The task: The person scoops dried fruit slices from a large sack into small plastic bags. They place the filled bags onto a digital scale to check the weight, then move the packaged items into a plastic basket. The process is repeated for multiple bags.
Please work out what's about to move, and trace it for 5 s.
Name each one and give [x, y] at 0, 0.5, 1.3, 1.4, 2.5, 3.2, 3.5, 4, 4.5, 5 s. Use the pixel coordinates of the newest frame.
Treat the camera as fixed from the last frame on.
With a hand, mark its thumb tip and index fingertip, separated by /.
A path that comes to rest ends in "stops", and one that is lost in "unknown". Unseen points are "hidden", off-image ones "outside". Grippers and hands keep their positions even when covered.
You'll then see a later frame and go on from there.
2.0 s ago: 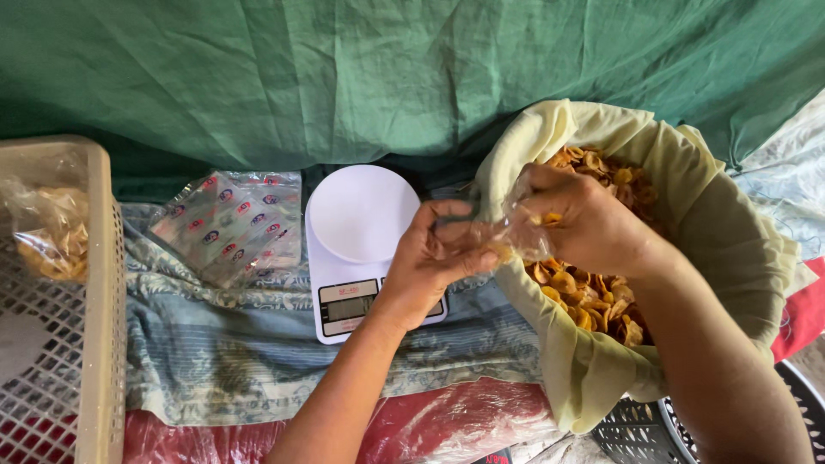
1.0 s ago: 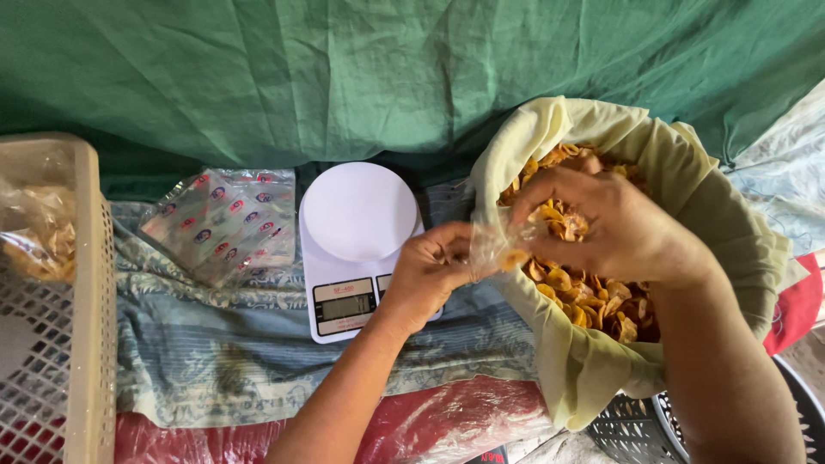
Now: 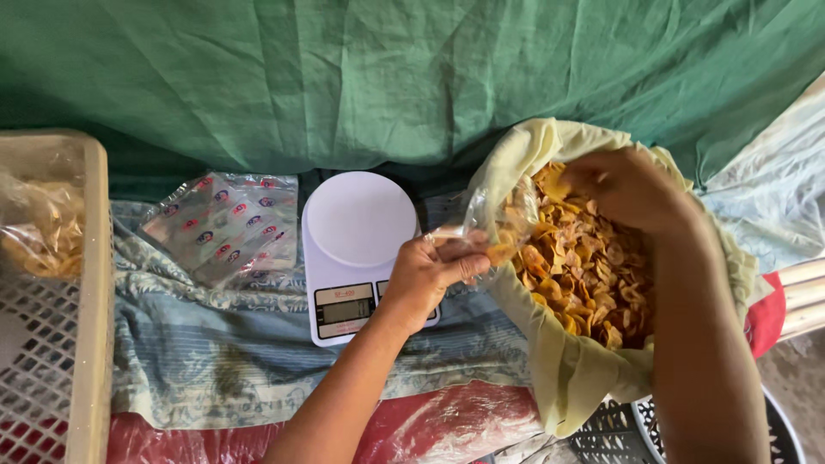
small clear plastic bag: [498, 227] [528, 251] [492, 251] [491, 251] [498, 256] [491, 260] [494, 265] [502, 266] [505, 247] [500, 228]
left hand: [482, 263]/[484, 239] [497, 279]/[498, 261] [477, 246]/[480, 239] [478, 246]/[481, 240] [475, 246]/[482, 225] [472, 248]/[481, 232] [478, 255]/[487, 236] [489, 264]/[490, 226] [484, 282]/[486, 249] [480, 264]/[483, 235]
right hand: [579, 185]/[563, 175] [547, 246]/[535, 233] [491, 232]/[494, 219] [490, 235]/[493, 220] [525, 272]/[509, 224] [532, 263]/[517, 218] [525, 277]/[512, 259] [529, 281]/[521, 258] [540, 274]/[541, 248] [585, 172]/[609, 168]

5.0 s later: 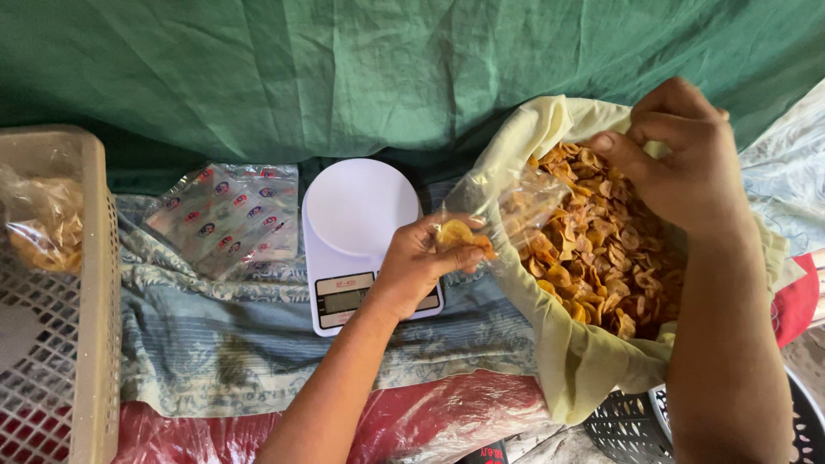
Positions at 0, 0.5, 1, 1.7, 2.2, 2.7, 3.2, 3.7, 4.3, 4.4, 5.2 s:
small clear plastic bag: [498, 217] [497, 223] [510, 228] [489, 246] [477, 210] [504, 232] [485, 212] [499, 221] [493, 214] [493, 214] [479, 202]
dried fruit slice: hidden hidden hidden hidden hidden hidden hidden [596, 140] [497, 227] [498, 228] [466, 225]
left hand: [477, 254]/[480, 224] [475, 257]/[479, 219] [479, 262]/[485, 226] [483, 275]/[486, 227] [481, 263]/[484, 234] [490, 270]/[496, 256] [486, 270]/[490, 244] [495, 270]/[495, 254] [486, 254]/[488, 241] [484, 253]/[490, 239] [477, 244]/[483, 231]
right hand: [586, 155]/[612, 151] [552, 231]/[539, 216] [566, 192]/[563, 167] [496, 235]/[483, 223] [545, 244]/[509, 217] [533, 208]/[544, 182] [552, 216]/[563, 208] [621, 141]/[622, 121] [547, 256]/[520, 207] [540, 225]/[529, 207] [562, 213]/[569, 208]

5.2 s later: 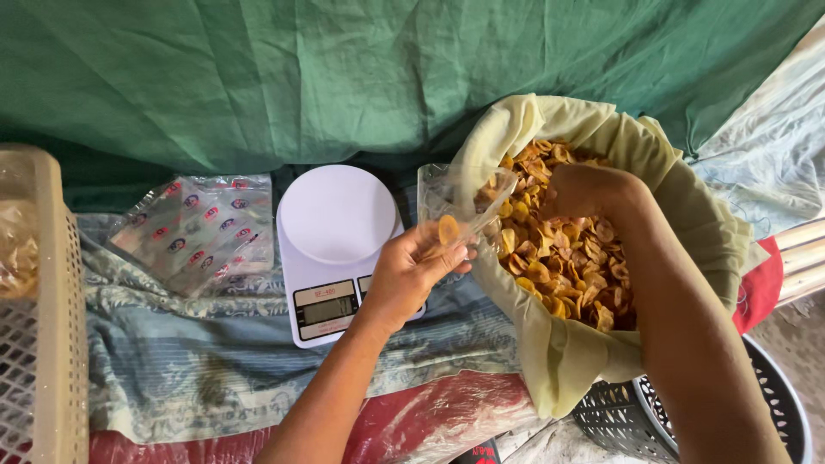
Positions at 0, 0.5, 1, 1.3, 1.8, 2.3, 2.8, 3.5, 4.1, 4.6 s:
small clear plastic bag: [460, 206] [461, 208] [465, 209] [464, 208] [464, 219] [479, 227] [475, 221] [473, 219] [502, 234] [489, 243]
left hand: [460, 248]/[466, 235] [459, 249]/[465, 234] [461, 250]/[467, 234] [460, 255]/[463, 236] [464, 261]/[464, 233] [465, 259]/[470, 222] [451, 247]/[463, 225] [454, 253]/[461, 235] [469, 264]/[473, 238] [468, 270]/[467, 228]
right hand: [542, 212]/[549, 207] [530, 218]/[530, 215] [521, 245]/[518, 232] [531, 229]/[529, 215] [476, 223]/[476, 216] [517, 213]/[496, 203] [509, 236]/[487, 217] [543, 191]/[537, 179] [569, 204]/[559, 193] [475, 217]/[465, 211]

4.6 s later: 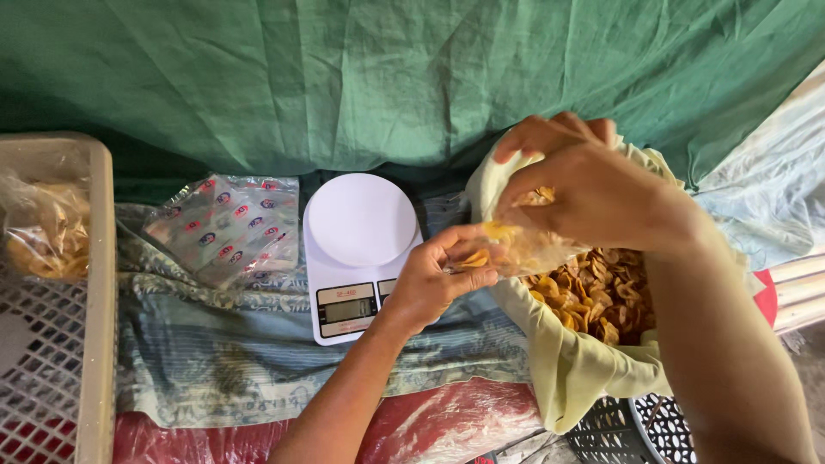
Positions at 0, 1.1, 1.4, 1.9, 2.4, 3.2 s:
small clear plastic bag: [516, 247] [493, 209] [494, 210] [502, 214] [504, 230] [466, 207]
left hand: [492, 273]/[491, 234] [471, 244]/[475, 221] [471, 243]/[476, 220] [478, 249]/[480, 222] [486, 253]/[488, 225] [471, 245]/[468, 230]
right hand: [507, 221]/[498, 215] [521, 217]/[531, 203] [538, 214]/[541, 205] [600, 184]/[595, 158] [558, 216]/[528, 211] [509, 196]/[509, 181]

